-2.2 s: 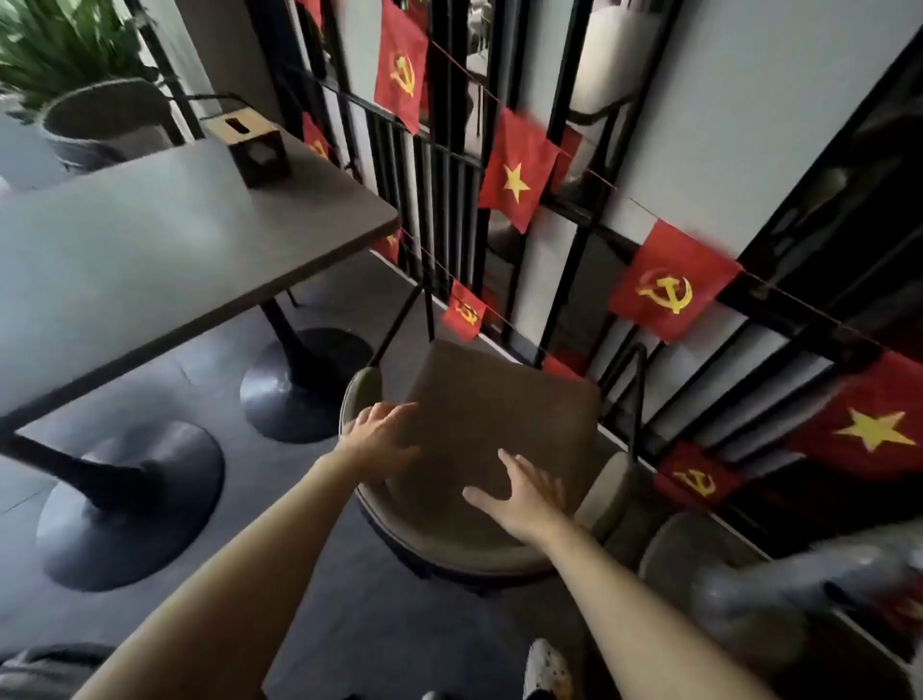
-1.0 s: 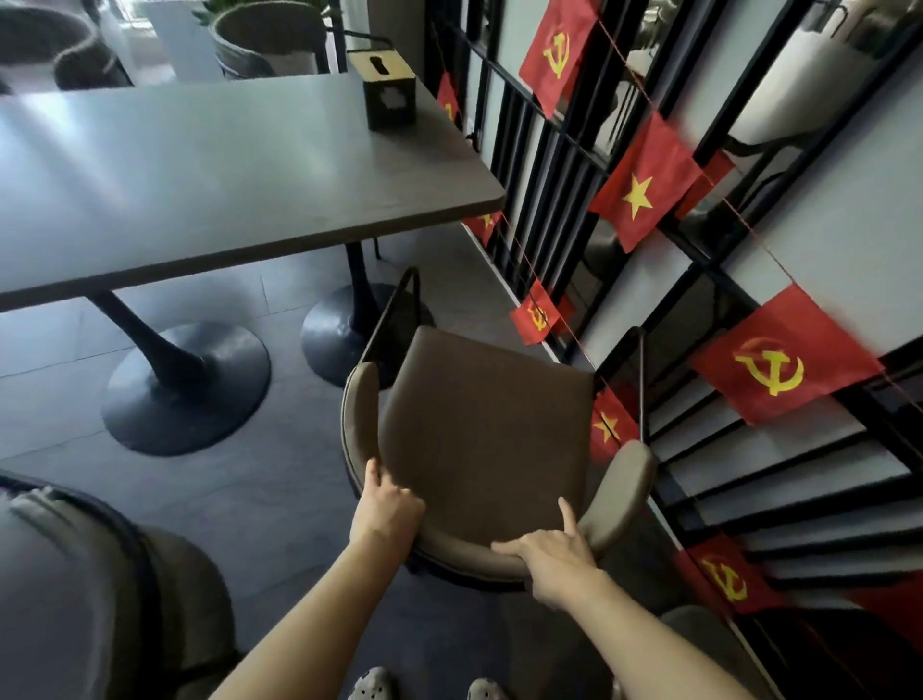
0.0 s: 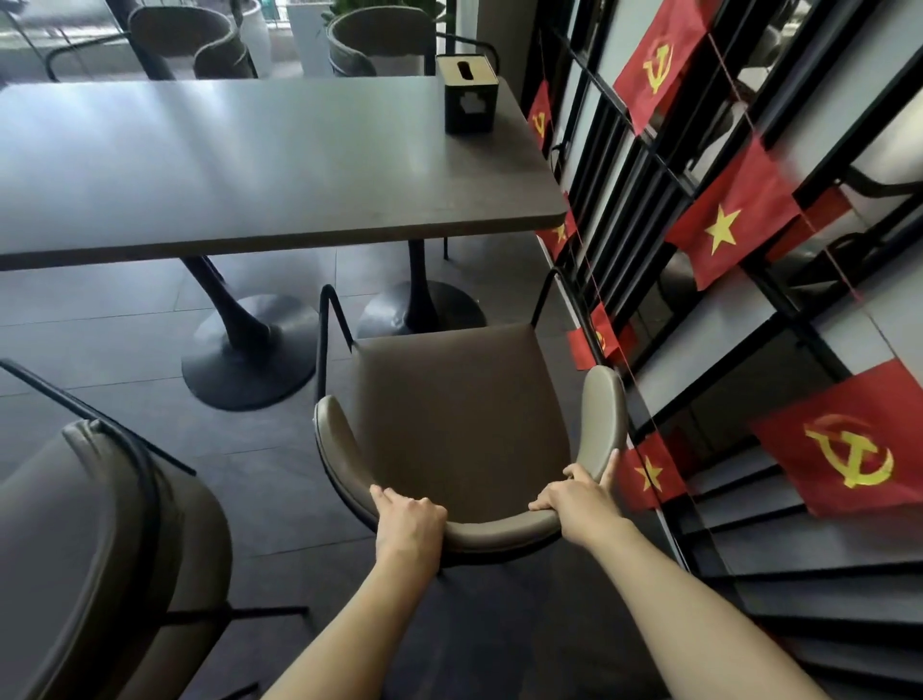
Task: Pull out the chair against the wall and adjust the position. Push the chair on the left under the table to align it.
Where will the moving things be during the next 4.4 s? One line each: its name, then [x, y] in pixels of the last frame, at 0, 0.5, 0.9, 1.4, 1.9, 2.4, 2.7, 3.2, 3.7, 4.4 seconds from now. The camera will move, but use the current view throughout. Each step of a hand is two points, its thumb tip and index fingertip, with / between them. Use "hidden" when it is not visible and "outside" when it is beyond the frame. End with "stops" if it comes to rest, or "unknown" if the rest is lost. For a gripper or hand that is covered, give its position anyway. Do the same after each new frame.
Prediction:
beige padded armchair with black frame: [461, 429] [465, 427] [479, 419] stops
beige padded armchair with black frame: [87, 570] [87, 570] [87, 570] outside outside outside outside outside outside outside
left hand: [414, 532]/[419, 515] [410, 578]/[420, 536] [306, 529]/[286, 458] outside outside outside outside outside outside outside
right hand: [572, 500]/[528, 490] [578, 525]/[526, 507] [429, 508]/[395, 477] [91, 630]/[32, 583] [73, 634]/[85, 620] [36, 664]/[54, 652] [5, 693]/[22, 672] outside outside outside

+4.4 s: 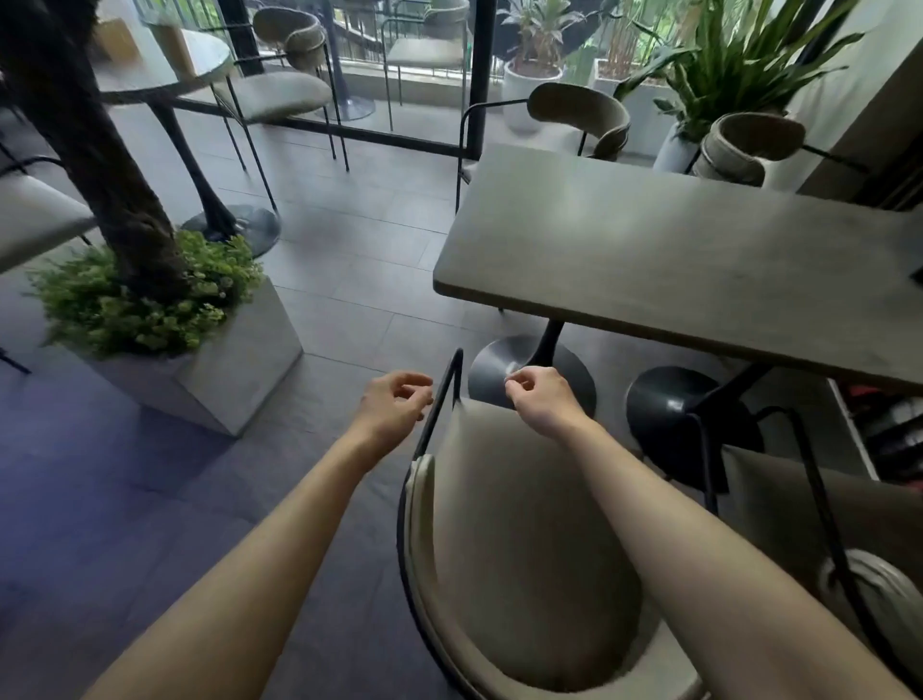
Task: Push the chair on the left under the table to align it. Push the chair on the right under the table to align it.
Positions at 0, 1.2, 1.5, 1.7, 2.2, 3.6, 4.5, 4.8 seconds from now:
left hand: [430, 389]/[433, 385] [396, 79]/[399, 81] [408, 57]/[410, 57] [435, 52]/[438, 53] [474, 6]/[477, 4] outside [614, 71]/[608, 76] [620, 103]/[604, 112]
right hand: [508, 381]/[502, 385] [429, 86]/[433, 92] [436, 50]/[439, 55] [453, 43]/[457, 50] [503, 6]/[507, 12] [633, 2]/[644, 8] [600, 68]/[589, 81] [600, 92]/[588, 107]

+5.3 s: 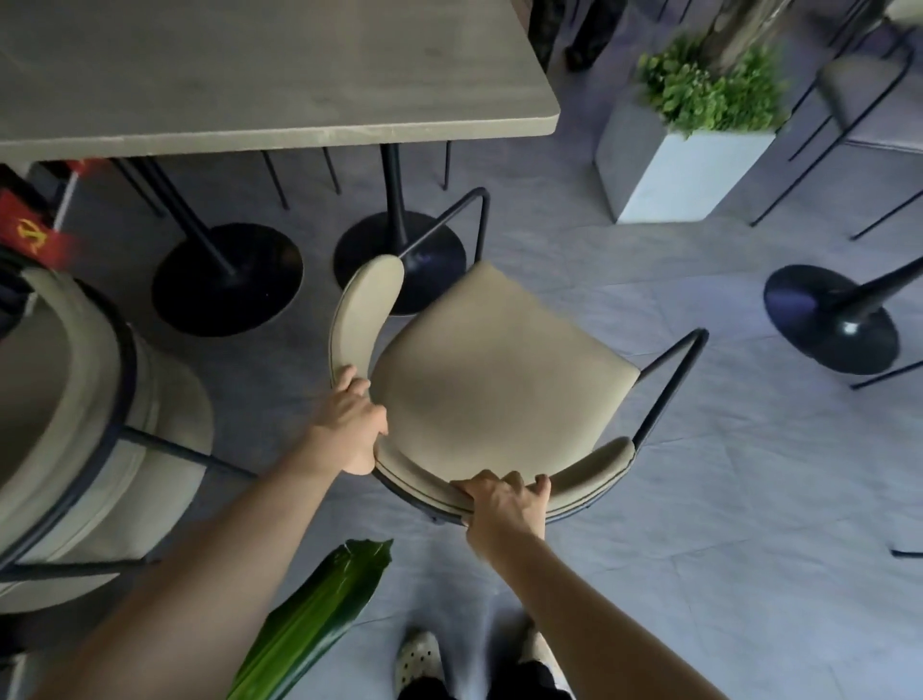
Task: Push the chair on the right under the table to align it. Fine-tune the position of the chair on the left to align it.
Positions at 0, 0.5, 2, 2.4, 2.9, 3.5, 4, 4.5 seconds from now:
beige padded armchair with black frame: [490, 382] [465, 380] [433, 349] [434, 348] [432, 340] stops
beige padded armchair with black frame: [65, 426] [65, 426] [65, 426] [65, 426] [65, 426] outside outside outside
left hand: [359, 452]/[387, 429] [375, 474]/[378, 458] [433, 446]/[432, 440] [439, 451]/[437, 435] [240, 384]/[217, 342] [7, 531]/outside [17, 527]/outside outside
right hand: [474, 509]/[455, 475] [489, 506]/[464, 472] [535, 394]/[508, 392] [547, 402]/[499, 399] [274, 375]/[267, 342] [77, 409]/[55, 401] [91, 388]/[93, 392] [74, 430]/[84, 422]

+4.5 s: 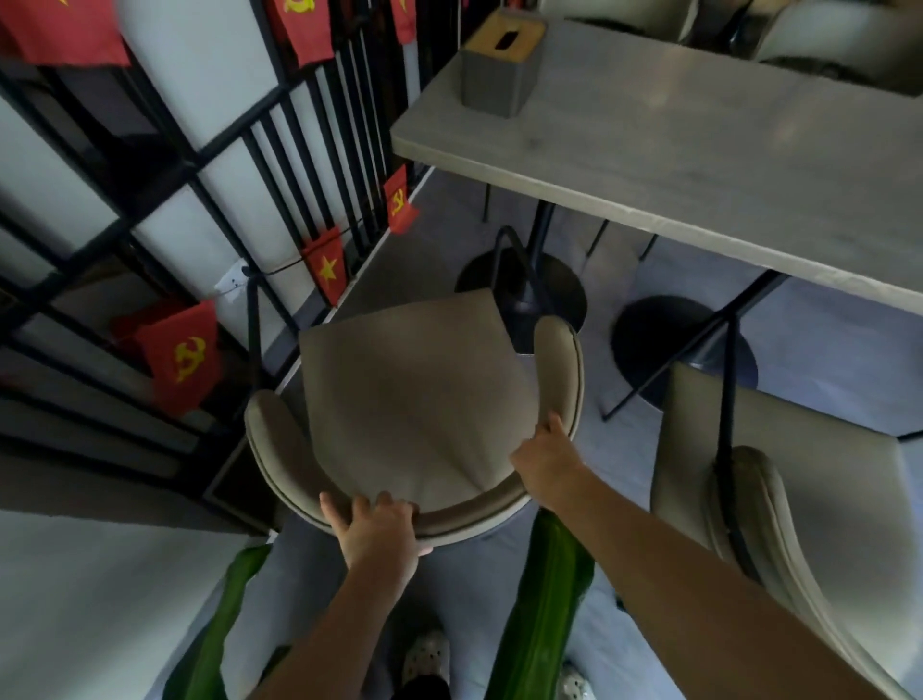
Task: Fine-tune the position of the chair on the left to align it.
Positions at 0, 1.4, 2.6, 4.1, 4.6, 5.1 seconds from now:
beige padded armchair with black frame: [415, 408] [445, 375] [435, 372] [476, 368] [481, 365] [481, 363]
left hand: [430, 532]/[412, 501] [361, 460]/[368, 426] [345, 365]/[322, 310] [363, 366]/[324, 316] [376, 358]/[332, 308] [376, 356]/[335, 306]
right hand: [535, 472]/[535, 463] [470, 482]/[475, 461] [502, 410]/[573, 368] [562, 431]/[633, 397] [572, 426]/[638, 391] [571, 426]/[640, 391]

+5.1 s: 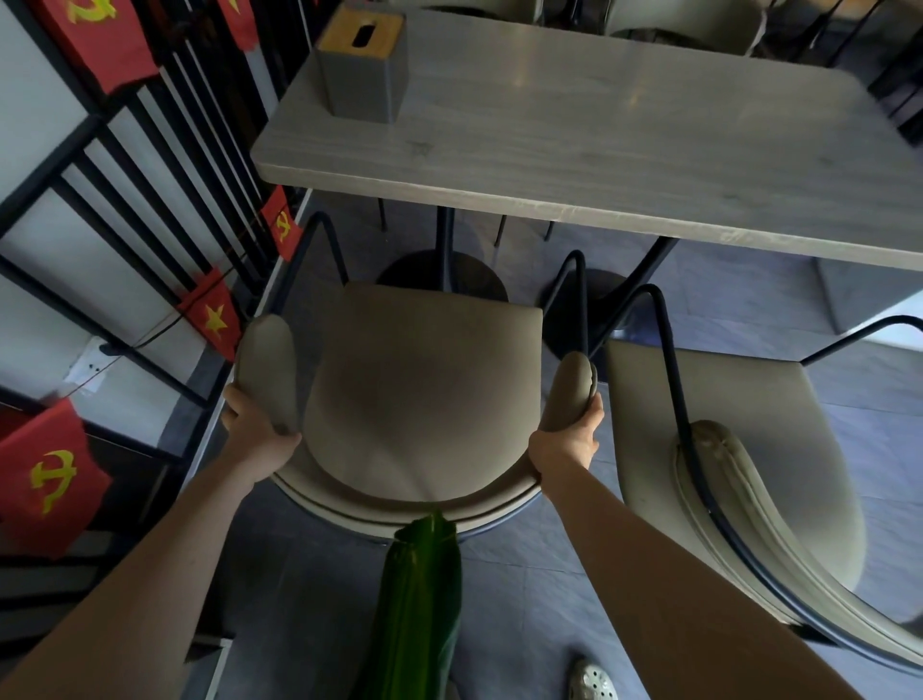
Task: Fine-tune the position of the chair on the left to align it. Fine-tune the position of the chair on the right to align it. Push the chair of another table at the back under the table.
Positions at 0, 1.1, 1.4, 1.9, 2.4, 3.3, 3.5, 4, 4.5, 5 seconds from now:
beige padded armchair with black frame: [738, 473] [738, 473] [747, 476] [758, 481] [730, 454] [736, 453] [740, 455] [836, 235] stops
beige padded armchair with black frame: [423, 400] [328, 388] stops
left hand: [298, 431]/[230, 383] [831, 516]/[730, 472] [815, 542]/[752, 480] [793, 525]/[739, 465] [729, 479]/[679, 424] [724, 481]/[670, 422] [726, 482]/[665, 423] [834, 454]/[781, 383] outside outside
right hand: [537, 450]/[595, 394] [914, 524]/[915, 478] outside outside outside outside outside outside outside outside

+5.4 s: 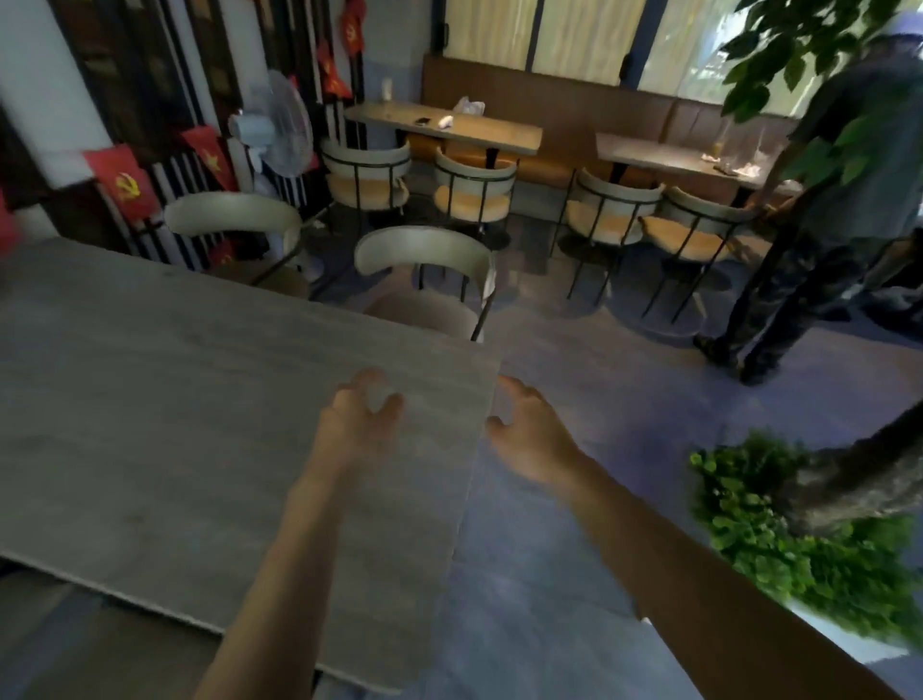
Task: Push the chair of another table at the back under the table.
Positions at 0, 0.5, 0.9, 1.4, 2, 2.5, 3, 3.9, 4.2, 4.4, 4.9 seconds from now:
left hand: [396, 395]/[377, 373] [391, 287]/[366, 282] [413, 244]/[389, 242] [414, 223]/[389, 225] [392, 211]/[373, 219] [422, 219]/[414, 228] [460, 252]/[458, 261] [466, 262]/[472, 268] [459, 263]/[463, 270] [455, 264]/[463, 268] [449, 265]/[467, 269]
right hand: [484, 419]/[491, 377] [460, 281]/[458, 258] [472, 221]/[463, 206] [437, 193]/[420, 183] [382, 194]/[358, 190] [390, 217]/[369, 220] [406, 234]/[389, 238] [390, 245]/[363, 236] [380, 246]/[354, 236] stops

